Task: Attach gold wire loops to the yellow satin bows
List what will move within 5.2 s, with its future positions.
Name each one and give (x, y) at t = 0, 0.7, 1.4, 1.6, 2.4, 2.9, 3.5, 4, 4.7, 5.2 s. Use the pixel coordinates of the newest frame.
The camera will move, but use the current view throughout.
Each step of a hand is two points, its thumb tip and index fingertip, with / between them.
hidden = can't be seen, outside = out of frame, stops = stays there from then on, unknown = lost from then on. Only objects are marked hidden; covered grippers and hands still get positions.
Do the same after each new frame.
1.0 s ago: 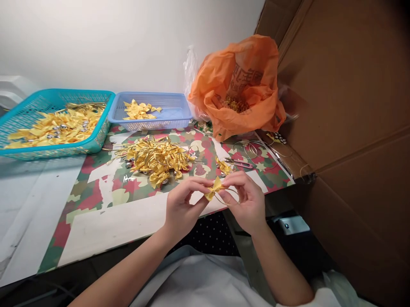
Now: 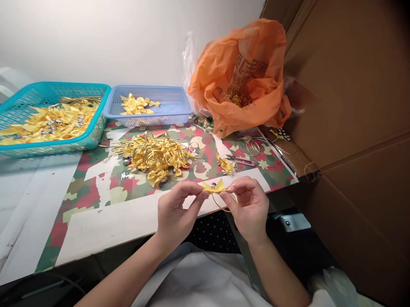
yellow satin bow with bell and gold loop: (213, 188) (214, 189) (217, 193) (214, 192) (211, 203) (209, 195) (210, 187) (212, 186) (211, 186) (209, 212)
left hand: (206, 194)/(202, 195) (211, 194)/(203, 189) (208, 196)/(199, 197) (205, 192)/(201, 186) (204, 203)/(200, 199) (210, 193)/(207, 194) (208, 191)/(203, 191) (205, 195)/(204, 193) (206, 194)/(206, 196) (210, 198)/(211, 195)
right hand: (222, 192)/(232, 190) (223, 195)/(231, 191) (222, 199)/(227, 209) (225, 199)/(218, 199) (229, 196)/(223, 195) (213, 194)/(211, 194) (218, 193)/(223, 193) (212, 196)/(210, 193) (214, 193)/(210, 194) (212, 208)/(212, 214)

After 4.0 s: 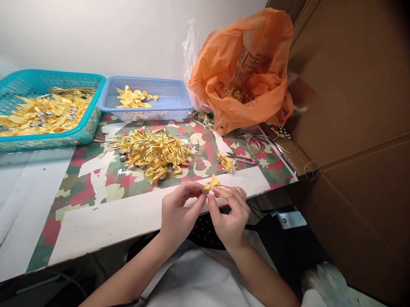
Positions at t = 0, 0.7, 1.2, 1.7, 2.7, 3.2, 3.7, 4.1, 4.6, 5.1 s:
yellow satin bow with bell and gold loop: (212, 184) (212, 184) (209, 210) (197, 202) (193, 194) (195, 196) (203, 206) (206, 205) (210, 204) (212, 207)
yellow satin bow with bell and gold loop: (224, 161) (224, 161) (224, 161) (225, 164) (213, 185) (209, 191) (209, 184) (211, 182) (212, 181) (214, 185)
pink-handled thread snips: (242, 159) (242, 159) (242, 159) (242, 159) (242, 159) (242, 159) (244, 158) (251, 154) (240, 194) (237, 193)
left hand: (205, 193)/(205, 191) (206, 192)/(206, 194) (211, 196)/(212, 193) (200, 189)/(201, 196) (203, 191)/(207, 188) (203, 193)/(209, 187) (213, 189)/(208, 188) (212, 186)/(212, 181) (214, 186)/(210, 188) (217, 189)/(217, 180)
right hand: (212, 194)/(211, 191) (214, 191)/(210, 193) (212, 206)/(212, 213) (234, 167)/(231, 169) (221, 195)/(223, 189) (218, 189)/(217, 191) (243, 163)/(246, 154) (254, 158)/(254, 156) (243, 196)/(242, 195) (241, 196)/(240, 194)

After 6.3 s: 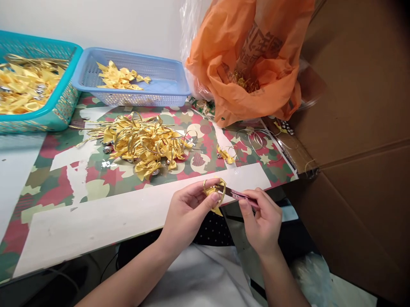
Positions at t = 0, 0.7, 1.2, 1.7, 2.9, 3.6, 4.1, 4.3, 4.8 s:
yellow satin bow with bell and gold loop: (217, 189) (217, 180) (221, 181) (221, 186) stops
left hand: (222, 194)/(221, 180) (220, 188)/(215, 182) (220, 190)/(218, 188) (226, 194)/(223, 183) (224, 192)/(212, 190) (225, 195)/(212, 194) (224, 194)/(213, 191) stops
right hand: (241, 200)/(239, 199) (242, 200)/(240, 195) (245, 204)/(245, 194) (246, 206)/(248, 194) (243, 202)/(243, 193) (243, 202)/(243, 195) (246, 208)/(248, 197) stops

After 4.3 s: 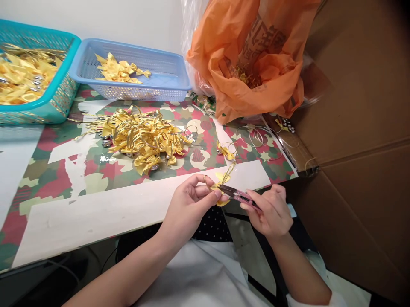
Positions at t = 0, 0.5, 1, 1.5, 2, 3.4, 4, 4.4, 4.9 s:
yellow satin bow with bell and gold loop: (222, 200) (221, 199) (220, 199) (220, 200) (218, 198) hidden (194, 176) (191, 175) (201, 180)
yellow satin bow with gold loop: (225, 152) (225, 152) (225, 152) (225, 152) (225, 152) (225, 152) (221, 157) (213, 167) (202, 168)
pink-handled thread snips: (238, 195) (240, 197) (240, 193) (238, 195) (238, 194) (257, 154) stops
left hand: (225, 191)/(213, 188) (225, 188)/(212, 185) (225, 189)/(212, 185) (225, 188)/(212, 185) (224, 186)/(210, 183) (218, 188)/(211, 195) (203, 178)/(199, 172) (210, 175)/(202, 162) (204, 169)/(198, 165)
right hand: (244, 202)/(246, 193) (246, 201)/(245, 194) (245, 198)/(245, 191) (244, 199)/(244, 191) (244, 199)/(244, 191) (217, 176)/(213, 175) (228, 149)/(225, 152) (217, 158)/(214, 159) (212, 172)/(214, 159)

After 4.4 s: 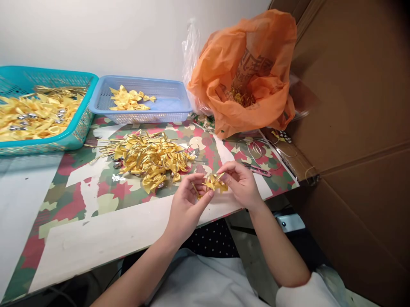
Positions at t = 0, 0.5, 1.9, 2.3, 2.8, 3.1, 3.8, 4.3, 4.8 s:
yellow satin bow with bell and gold loop: (195, 191) (205, 195) (208, 202) (209, 203) (206, 197) (212, 208) (222, 208) (216, 204) (215, 203)
yellow satin bow with gold loop: (216, 182) (206, 184) (208, 185) (209, 186) (223, 193) (223, 195) (231, 194) (227, 198) (224, 198)
left hand: (213, 190)/(206, 178) (208, 185)/(202, 181) (210, 189)/(208, 183) (210, 188)/(210, 180) (204, 186)/(202, 172) (217, 189)/(213, 179) (224, 192)/(227, 184) (221, 191)/(223, 191) (221, 189)/(221, 193)
right hand: (219, 174)/(217, 175) (215, 187)/(217, 175) (221, 190)/(226, 186) (220, 192)/(226, 189) (232, 191)/(235, 180) (215, 201)/(207, 187) (245, 177)/(250, 167) (235, 179)/(236, 169) (232, 185)/(232, 175)

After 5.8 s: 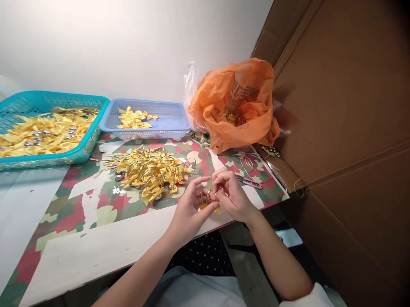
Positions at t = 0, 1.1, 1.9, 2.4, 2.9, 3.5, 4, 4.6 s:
yellow satin bow with bell and gold loop: (204, 205) (213, 214) (211, 206) (213, 213) (216, 211) (218, 210) (210, 204) (204, 199)
yellow satin bow with silver bell: hidden hidden (235, 138) (217, 203) (220, 201) (221, 197) (217, 195) (223, 191)
left hand: (219, 202)/(212, 181) (213, 204)/(212, 187) (212, 199)/(212, 188) (210, 192)/(217, 194) (216, 202)/(219, 194) (221, 206)/(218, 197) (213, 196)/(212, 191) (217, 198)/(218, 189)
right hand: (217, 194)/(217, 188) (241, 129)/(237, 123) (237, 127)/(238, 124) (209, 191)/(207, 189) (211, 191)/(208, 190) (224, 182)/(221, 177) (233, 181)/(232, 181) (226, 182)/(231, 192)

